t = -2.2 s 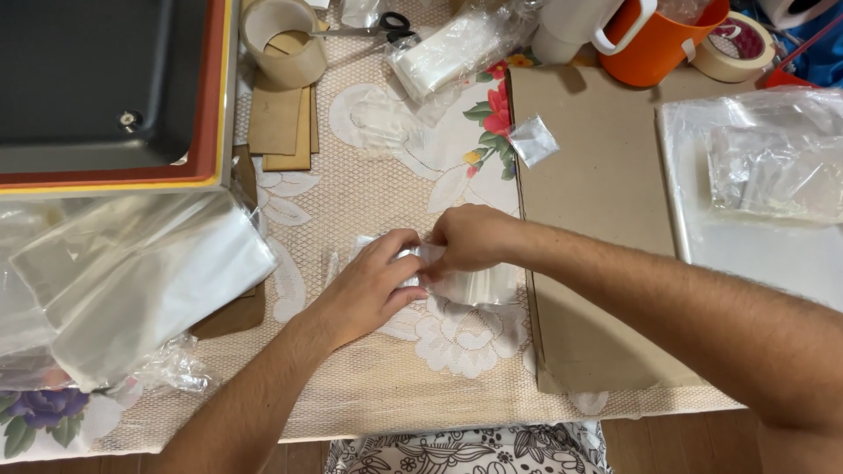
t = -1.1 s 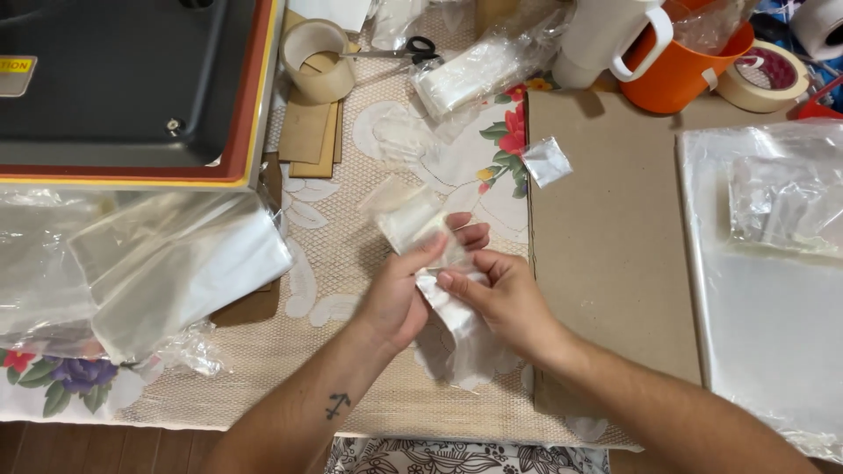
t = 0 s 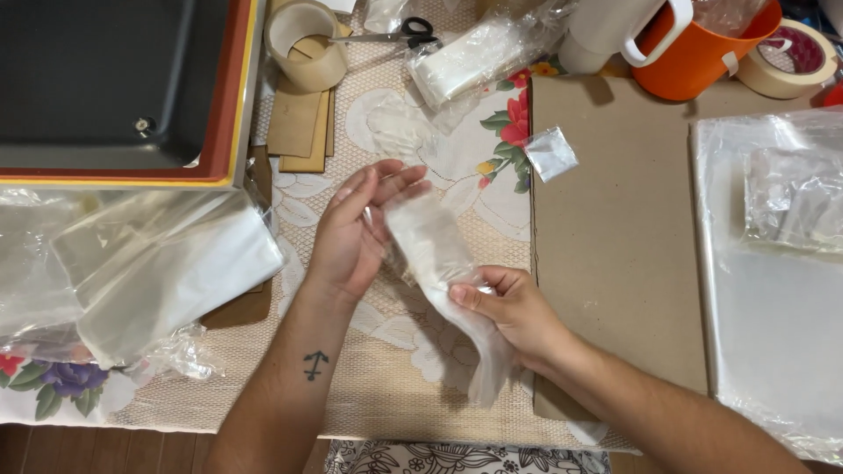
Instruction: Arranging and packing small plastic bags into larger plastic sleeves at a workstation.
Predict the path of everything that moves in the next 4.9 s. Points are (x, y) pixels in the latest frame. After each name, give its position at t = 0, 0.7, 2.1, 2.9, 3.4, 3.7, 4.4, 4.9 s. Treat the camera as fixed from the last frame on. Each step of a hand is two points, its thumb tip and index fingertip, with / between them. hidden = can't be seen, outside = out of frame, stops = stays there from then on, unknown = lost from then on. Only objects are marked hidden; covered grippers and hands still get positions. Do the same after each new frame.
stack of small narrow clear bags: (445, 279) (452, 240) (447, 273) (405, 237) (397, 239) (397, 235) (413, 247) (418, 239)
left hand: (370, 169)/(396, 164) (405, 203)/(460, 186) (463, 229)/(488, 229) (390, 194)/(417, 201) (379, 193)/(402, 185) (372, 194)/(398, 188) (358, 188)/(365, 165) (296, 189)/(335, 157)
right hand: (454, 291)/(450, 286) (454, 242)/(454, 236) (451, 272)/(453, 270) (442, 281)/(456, 282) (446, 277)/(446, 276) (456, 267)/(447, 265) (473, 284)/(474, 272) (484, 275)/(483, 266)

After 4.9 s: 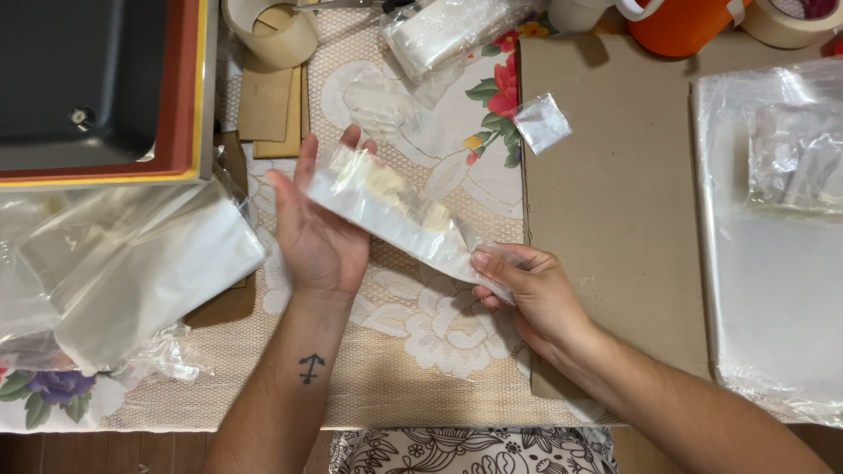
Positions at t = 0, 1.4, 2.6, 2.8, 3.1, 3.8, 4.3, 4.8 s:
stack of small narrow clear bags: (406, 224) (367, 229) (405, 256) (410, 270) (409, 260) (418, 265) (387, 237) (390, 243)
single small clear bag: hidden hidden (551, 181) (414, 251) (391, 237) hidden hidden hidden
single small clear bag: (539, 125) (539, 125) (539, 125) (539, 125) (539, 125) (539, 125) (539, 125) (518, 136)
left hand: (266, 178)/(310, 141) (320, 172)/(340, 179) (390, 188)/(404, 205) (399, 193)/(448, 178) (382, 182)/(422, 182) (380, 177)/(431, 184) (339, 176)/(386, 169) (366, 179)/(391, 181)
right hand: (476, 258)/(475, 248) (507, 226)/(500, 221) (549, 130)/(536, 47) (392, 203)/(364, 169) (386, 173)/(370, 181) (390, 170)/(394, 174) (423, 268)/(442, 206) (540, 124)/(578, 86)

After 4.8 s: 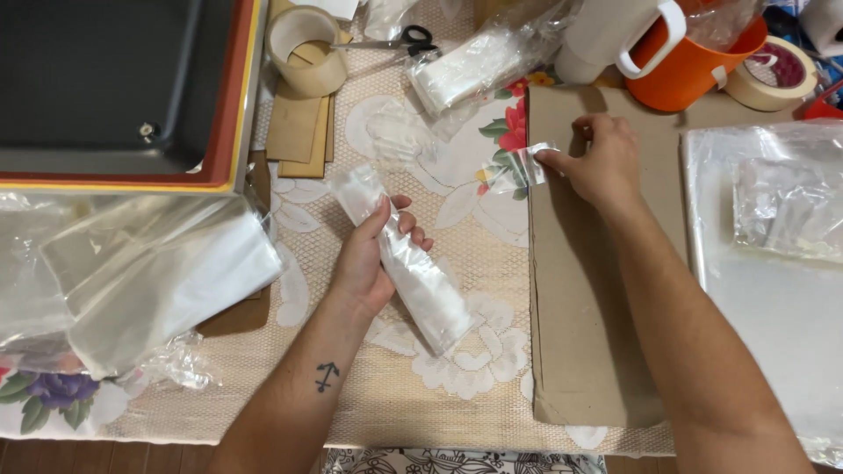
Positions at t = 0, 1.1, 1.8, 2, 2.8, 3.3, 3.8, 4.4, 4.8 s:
stack of small narrow clear bags: (402, 259) (405, 261) (411, 263) (416, 263) (389, 244) (395, 245) (385, 241) (387, 240) (406, 245)
single small clear bag: (524, 167) (609, 112) (411, 240) (415, 243) hidden hidden hidden hidden hidden
left hand: (384, 197)/(407, 201) (400, 200)/(411, 210) (372, 185)/(423, 189) (375, 183)/(426, 189) (352, 186)/(390, 187) (370, 188)/(399, 191) (350, 191)/(382, 188) (358, 189)/(383, 188) (388, 191)/(402, 185)
right hand: (546, 157)/(581, 126) (640, 116)/(632, 103) (406, 196)/(409, 158) (406, 195)/(413, 152) (435, 290)/(446, 235) (425, 273)/(462, 192) (440, 284)/(425, 276) (447, 303)/(450, 294) (390, 252)/(412, 232)

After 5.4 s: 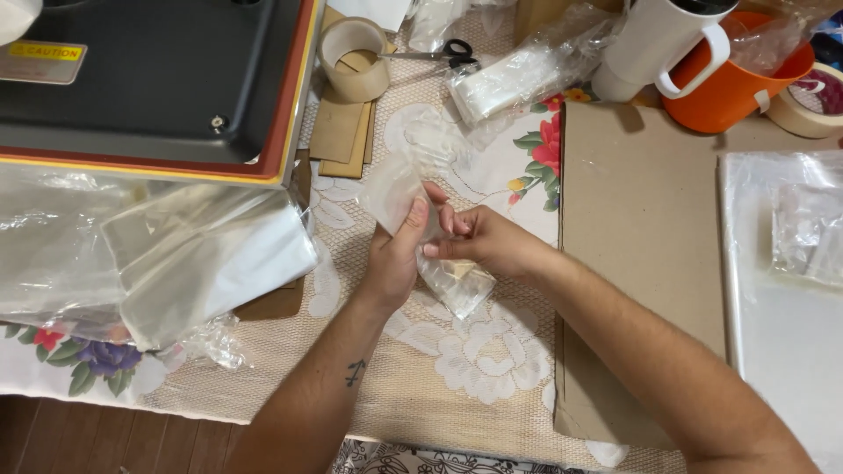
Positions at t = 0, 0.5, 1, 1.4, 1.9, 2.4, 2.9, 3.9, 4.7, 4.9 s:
stack of small narrow clear bags: (428, 240) (395, 246) (155, 330) (144, 330) (88, 310) (57, 320) (12, 261) (2, 223) (84, 263) (165, 249)
pile of large clear plastic sleeves: (204, 263) (204, 263) (189, 252) (140, 249) (77, 254) (97, 269) (6, 240) (67, 211) (168, 216) (178, 235)
single clear plastic sleeve: hidden hidden hidden hidden hidden hidden hidden (70, 274) (531, 243) (522, 246)
left hand: (420, 194)/(444, 195) (381, 190)/(408, 198) (158, 315)/(176, 285) (178, 348)/(187, 278) (111, 276)/(121, 253) (71, 313)/(88, 250) (35, 238)/(44, 227) (27, 218)/(51, 190) (77, 293)/(100, 233) unknown
right hand: (418, 254)/(465, 245) (492, 291)/(484, 284) (284, 282)/(255, 254) (251, 262)/(237, 250) (215, 246)/(205, 232) (201, 318)/(191, 314) (166, 179)/(98, 144) (93, 285)/(99, 290) (543, 204)/(538, 209) (578, 229)/(578, 208)

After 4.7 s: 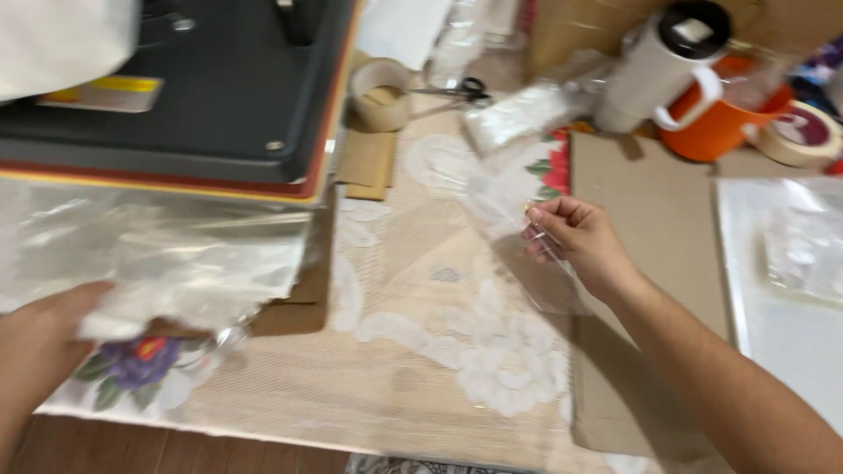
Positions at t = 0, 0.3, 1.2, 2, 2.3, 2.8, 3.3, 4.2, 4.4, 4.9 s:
stack of small narrow clear bags: (92, 320) (176, 296) (482, 210) (490, 204) (503, 214) (534, 236) (539, 240) (549, 222) (575, 227) (600, 231)
pile of large clear plastic sleeves: (191, 257) (207, 276) stops
single clear plastic sleeve: (527, 250) (520, 255) (535, 278) (535, 278) (535, 278) (535, 278) (535, 278) (535, 278) (535, 278) (526, 274)
right hand: (532, 214)/(528, 220) (566, 233)/(563, 216) (523, 243)/(517, 239) (527, 216)/(521, 220) (520, 229)/(521, 229) (529, 227)/(518, 225) (558, 204)/(523, 228) (544, 216)/(535, 217) (584, 218)/(573, 225) (605, 221)/(593, 227)

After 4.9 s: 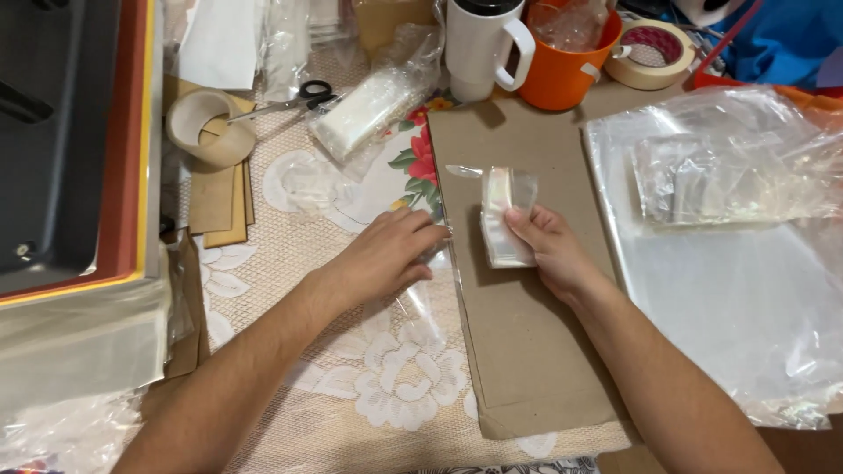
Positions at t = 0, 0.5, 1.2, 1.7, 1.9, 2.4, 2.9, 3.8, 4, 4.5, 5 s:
stack of small narrow clear bags: (508, 220) (494, 243) (477, 269) (471, 275) (457, 285) (436, 349) (440, 307) (451, 277) (446, 267) (458, 232) (475, 131)
single clear plastic sleeve: (415, 290) (415, 295) (415, 264) (415, 271) (420, 275) (430, 278) (405, 300) (422, 306) (420, 304) (420, 235) (446, 146)
left hand: (434, 280)/(449, 244) (440, 292)/(452, 255) (431, 224)/(429, 223) (417, 226)/(409, 244) (417, 225)/(420, 224) (421, 227)/(458, 206) (432, 275)/(477, 240) (421, 282)/(468, 235) (416, 274)/(468, 232) (486, 305)/(517, 276) (464, 226)/(480, 188)
right hand: (510, 209)/(502, 215) (492, 233)/(482, 239) (478, 260)/(466, 266) (478, 259)/(461, 257) (475, 273)/(459, 266) (445, 322)/(436, 308) (477, 293)/(453, 274) (460, 290)/(458, 251) (464, 264)/(459, 243) (450, 245)/(447, 244) (473, 146)/(469, 165)

